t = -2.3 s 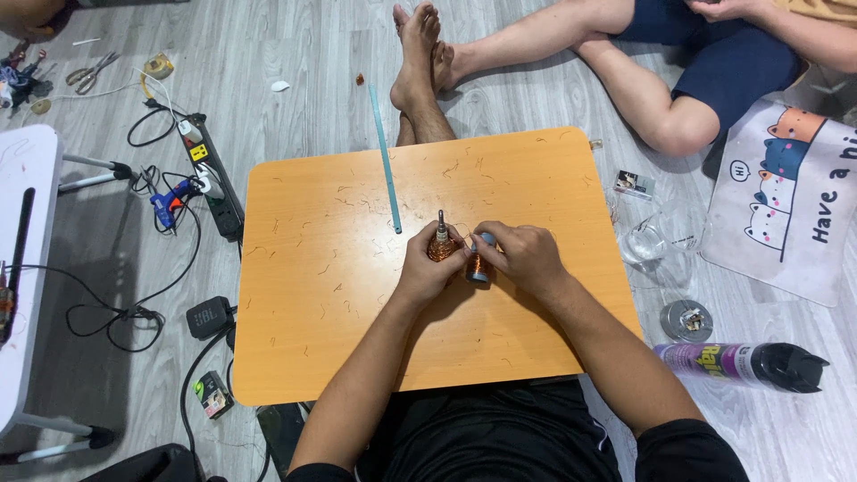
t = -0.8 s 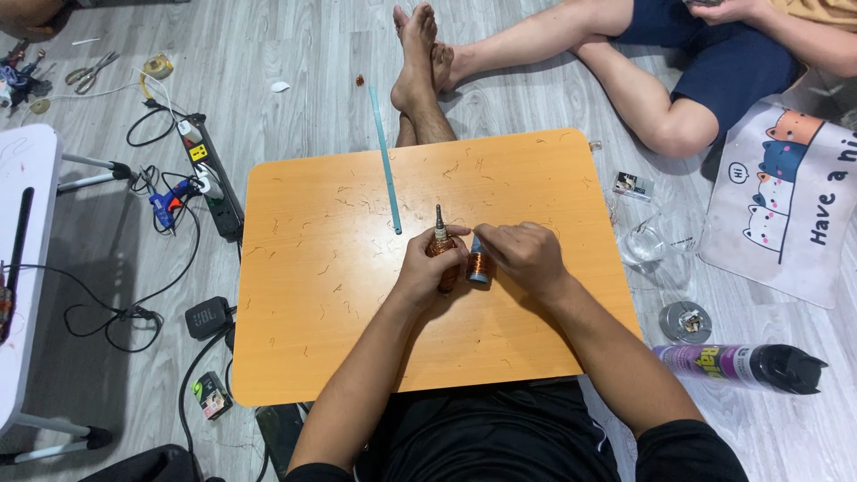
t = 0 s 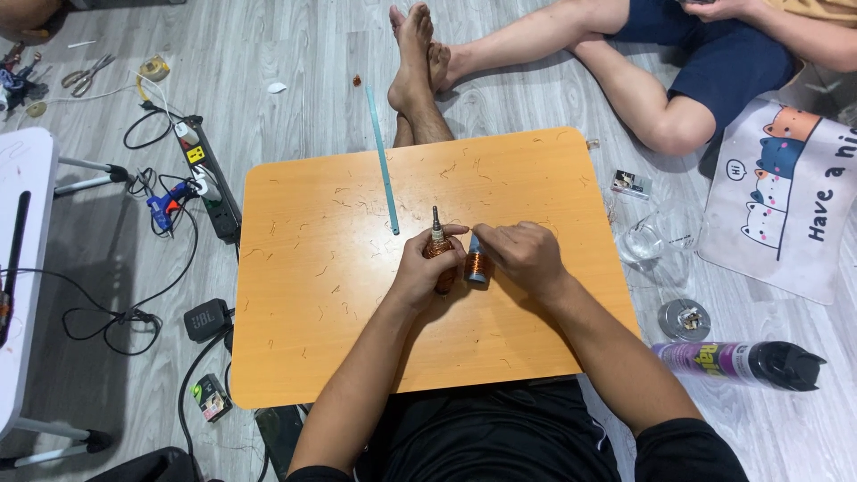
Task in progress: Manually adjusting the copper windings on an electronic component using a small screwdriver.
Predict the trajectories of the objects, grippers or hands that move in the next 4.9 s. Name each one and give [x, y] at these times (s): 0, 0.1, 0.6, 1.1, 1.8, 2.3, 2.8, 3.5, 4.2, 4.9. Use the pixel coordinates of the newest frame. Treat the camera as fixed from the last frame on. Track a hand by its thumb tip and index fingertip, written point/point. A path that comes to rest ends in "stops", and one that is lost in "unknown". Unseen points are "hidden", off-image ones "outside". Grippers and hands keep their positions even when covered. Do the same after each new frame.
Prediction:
left hand: [461, 257]/[462, 231] [462, 257]/[463, 231] [467, 259]/[468, 235] [459, 254]/[459, 232] [457, 253]/[456, 232] [458, 255]/[455, 233] [461, 249]/[458, 239] [456, 242]/[454, 235] [440, 232]/[441, 225] [411, 212]/[451, 226]

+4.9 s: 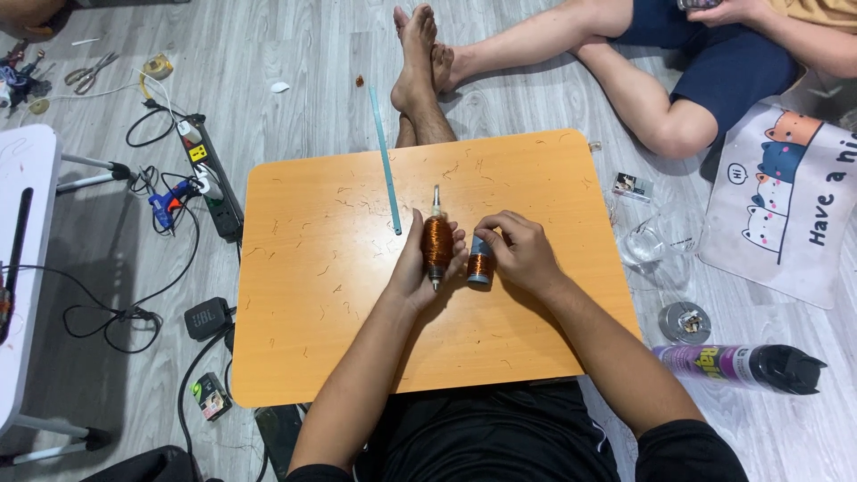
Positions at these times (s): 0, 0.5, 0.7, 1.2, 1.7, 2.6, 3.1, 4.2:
left hand: [412, 210]/[452, 225] [431, 220]/[448, 229] [424, 214]/[454, 228] [435, 221]/[458, 221] [425, 219]/[461, 228] [438, 220]/[449, 217] [430, 215]/[457, 223] [425, 212]/[445, 226]

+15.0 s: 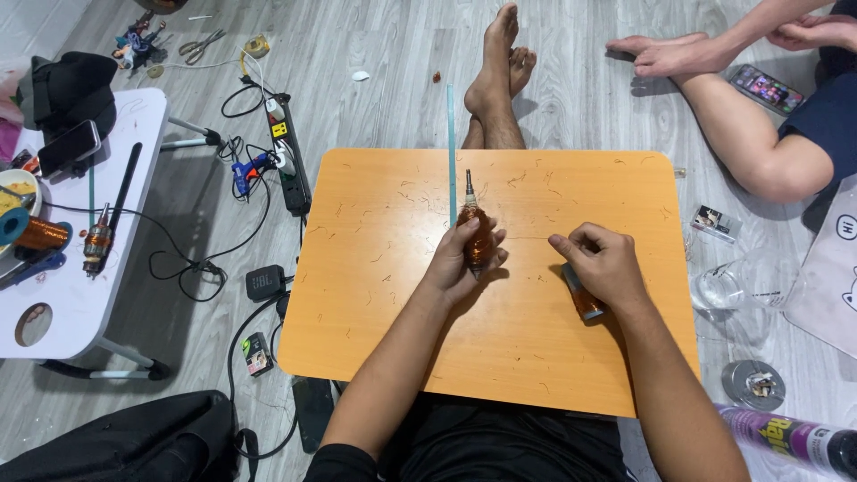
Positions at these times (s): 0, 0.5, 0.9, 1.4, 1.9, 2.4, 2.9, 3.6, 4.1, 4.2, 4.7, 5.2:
copper-wound motor armature: [474, 234] [480, 233] [479, 237] [486, 236] [480, 237] [508, 263] [501, 244] [504, 248] [498, 245] [496, 246] [493, 244] [499, 251]
left hand: [478, 219]/[482, 219] [456, 208]/[490, 221] [481, 223]/[498, 224] [469, 211]/[502, 226] [497, 235]/[489, 229] [516, 257]/[525, 249] [503, 243]/[504, 233] [507, 241]/[513, 242] [479, 220]/[511, 235] [476, 219]/[512, 237] [509, 238]/[498, 235] [501, 235]/[516, 238]
right hand: [551, 239]/[573, 258] [554, 239]/[592, 268] [548, 238]/[584, 265] [547, 244]/[582, 262] [547, 243]/[582, 260] [549, 243]/[582, 252] [552, 241]/[577, 251] [550, 248]/[571, 253] [552, 246]/[582, 264] stops

